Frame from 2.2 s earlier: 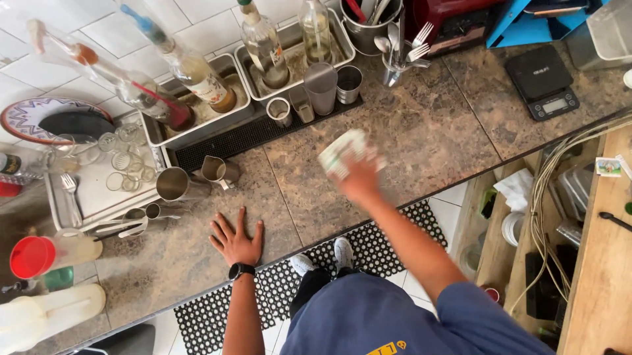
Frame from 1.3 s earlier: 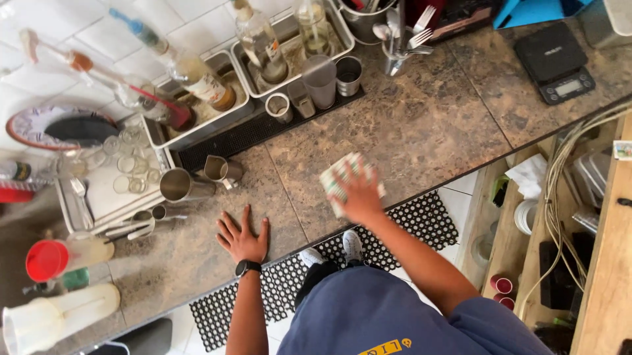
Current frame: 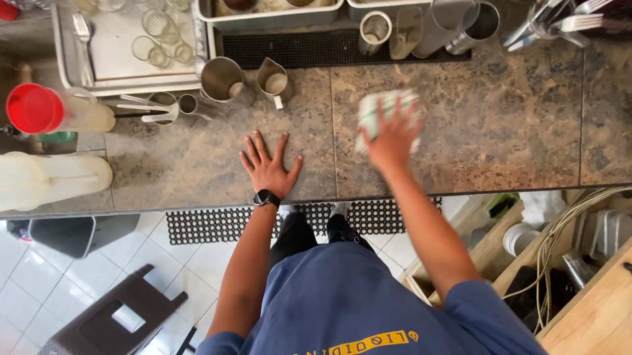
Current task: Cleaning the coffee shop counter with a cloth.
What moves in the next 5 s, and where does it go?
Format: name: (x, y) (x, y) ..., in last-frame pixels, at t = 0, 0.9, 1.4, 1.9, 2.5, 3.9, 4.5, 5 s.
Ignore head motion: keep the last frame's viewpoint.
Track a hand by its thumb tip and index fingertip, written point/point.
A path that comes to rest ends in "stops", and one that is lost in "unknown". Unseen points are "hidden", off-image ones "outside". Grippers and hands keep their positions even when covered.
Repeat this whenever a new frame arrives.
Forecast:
green and white checked cloth: (388, 118) (275, 166) (284, 146) (276, 161) (281, 162) stops
tall translucent container with white funnel: (49, 179) (49, 179) (49, 179) (49, 179) (88, 138) (83, 99) stops
small tin can: (163, 107) (163, 107) (163, 107) (163, 107) (163, 107) (163, 105) (184, 152) (201, 159)
bunch of plastic spoons: (145, 108) (145, 108) (145, 108) (145, 108) (145, 108) (145, 108) (172, 142) (194, 146)
left hand: (303, 158)/(286, 133) (187, 179)/(172, 159) (184, 181)/(169, 159) (87, 195)/(13, 196) (129, 156)/(85, 159) (182, 120)/(155, 106) (198, 166)/(176, 142) (210, 176)/(187, 150)
right hand: (360, 125)/(379, 97) (252, 178)/(260, 150) (257, 149)/(274, 123) (254, 171)/(264, 142) (256, 169)/(268, 141) (255, 169)/(270, 141) (255, 170)/(266, 143) (180, 140)/(192, 114)

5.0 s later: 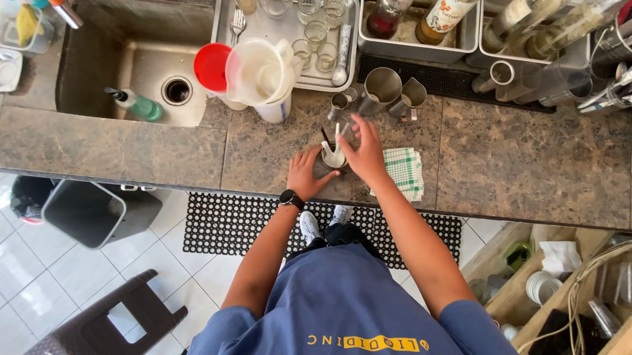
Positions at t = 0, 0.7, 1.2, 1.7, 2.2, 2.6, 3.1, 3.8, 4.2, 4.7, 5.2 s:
green and white checked cloth: (400, 174) (400, 174) (400, 174) (400, 174) (400, 174) (400, 174) (400, 174) (400, 174) (400, 174) (451, 180) (436, 183)
small tin can: (334, 157) (343, 158) (343, 158) (343, 158) (343, 158) (343, 158) (343, 158) (343, 158) (343, 158) (342, 156) (324, 115)
bunch of plastic spoons: (331, 144) (337, 149) (335, 141) (336, 141) (336, 142) (339, 143) (340, 141) (339, 139) (337, 147) (336, 145) (319, 103)
left hand: (338, 174)/(322, 146) (326, 155)/(321, 140) (331, 146)/(335, 135) (333, 153)/(331, 147) (336, 154)/(326, 146) (345, 138)/(337, 128) (340, 136)/(337, 132) (340, 137)/(335, 130) (327, 156)/(318, 141) (350, 172)/(333, 141) (328, 131)/(308, 111)
right hand: (338, 134)/(351, 115) (343, 136)/(343, 136) (335, 138)/(334, 129) (336, 136)/(339, 131) (334, 141)/(334, 127) (347, 139)/(358, 132) (350, 145)/(348, 140) (353, 142)/(351, 128) (380, 157)/(388, 142) (439, 176)/(460, 164) (420, 182)/(444, 165)

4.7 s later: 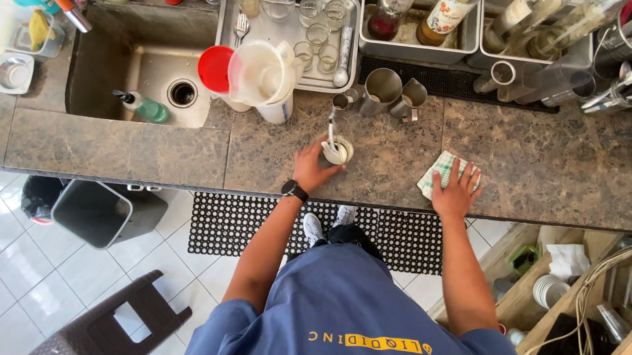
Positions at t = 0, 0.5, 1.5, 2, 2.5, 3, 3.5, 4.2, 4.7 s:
green and white checked cloth: (447, 176) (433, 179) (346, 167) (331, 162) (461, 172) (383, 194) (530, 177) (528, 191) (521, 200)
small tin can: (338, 152) (320, 111) (313, 114) stops
bunch of plastic spoons: (332, 141) (315, 100) stops
left hand: (346, 168)/(329, 137) (324, 127)/(304, 108) (293, 174)/(282, 152) (288, 172)/(284, 152) (294, 172)/(285, 151) (289, 163)/(281, 151) (299, 173)/(281, 155) (314, 162)/(285, 151) (309, 161)/(281, 150)
right hand: (435, 172)/(457, 160) (416, 178)/(441, 161) (322, 180)/(339, 148) (309, 176)/(325, 146) (443, 172)/(474, 160) (359, 207)/(374, 175) (509, 171)/(543, 164) (505, 185)/(540, 174) (498, 196)/(530, 180)

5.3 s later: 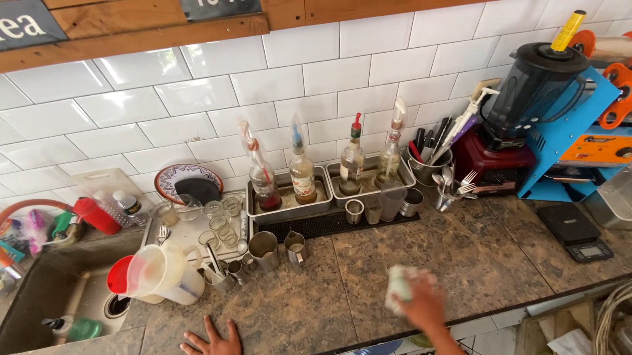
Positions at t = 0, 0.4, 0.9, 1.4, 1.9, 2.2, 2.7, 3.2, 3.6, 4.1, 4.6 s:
green and white checked cloth: (408, 287) (393, 282) (433, 270) (403, 302) (367, 291) (429, 288) (374, 297) (387, 276) (435, 276) (339, 304) (268, 325)
left hand: (230, 319)/(204, 319) (231, 321)/(205, 321) (235, 317)/(208, 318) (229, 320)/(204, 316) (229, 319)/(205, 317) (229, 319)/(205, 316) (232, 319)/(204, 319) (233, 322)/(206, 321) (231, 318)/(203, 318) (317, 319)/(301, 299) (272, 331)/(256, 317)
right hand: (395, 293)/(402, 283) (376, 286)/(393, 263) (413, 270)/(437, 254) (389, 310)/(399, 280) (351, 298)/(364, 268) (412, 289)/(433, 268) (360, 307)/(370, 278) (368, 281)/(385, 256) (419, 278)/(435, 257) (367, 281)/(363, 266) (402, 277)/(415, 262)

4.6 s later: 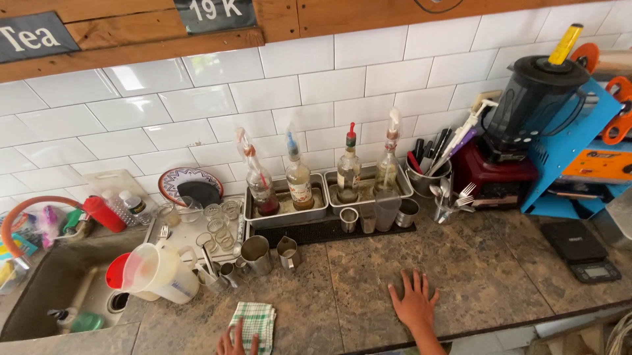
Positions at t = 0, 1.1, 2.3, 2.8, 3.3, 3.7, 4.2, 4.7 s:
green and white checked cloth: (253, 326) (259, 324) (224, 329) (148, 340) (156, 335) outside (90, 354) outside
left hand: (257, 332)/(242, 318) (269, 328)/(244, 313) outside/(44, 346) outside/(51, 343) outside/(52, 342) outside outside outside
right hand: (388, 287)/(404, 273) (388, 285)/(403, 270) (223, 352)/(220, 326) outside/(142, 332) outside/(158, 323) outside/(66, 351) outside/(90, 347) outside

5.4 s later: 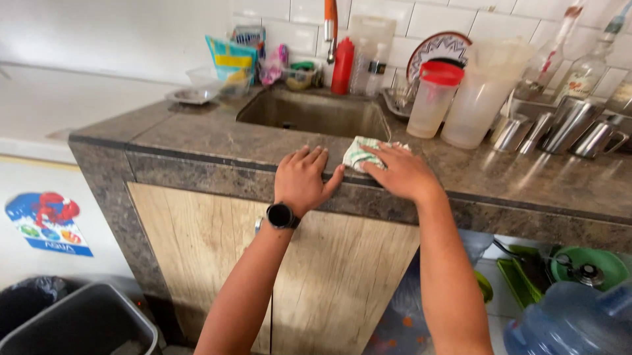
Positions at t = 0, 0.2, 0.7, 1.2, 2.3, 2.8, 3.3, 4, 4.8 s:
green and white checked cloth: (371, 155) (376, 164) (349, 166) (356, 162) (285, 140) (307, 140) (318, 147) (289, 141) (266, 139)
left hand: (341, 166)/(327, 149) (340, 169)/(325, 152) (346, 172)/(344, 139) (349, 170)/(331, 153) (323, 151)/(302, 134) (341, 151)/(322, 134) (345, 162)/(332, 142) (323, 154)/(309, 137) (309, 144)/(290, 130)
right hand: (361, 159)/(364, 148) (358, 180)/(367, 157) (346, 139)/(339, 136) (380, 157)/(384, 143) (391, 157)/(390, 148) (396, 158)/(392, 149) (392, 155)/(394, 146) (392, 159)/(394, 151) (387, 161)/(391, 152)

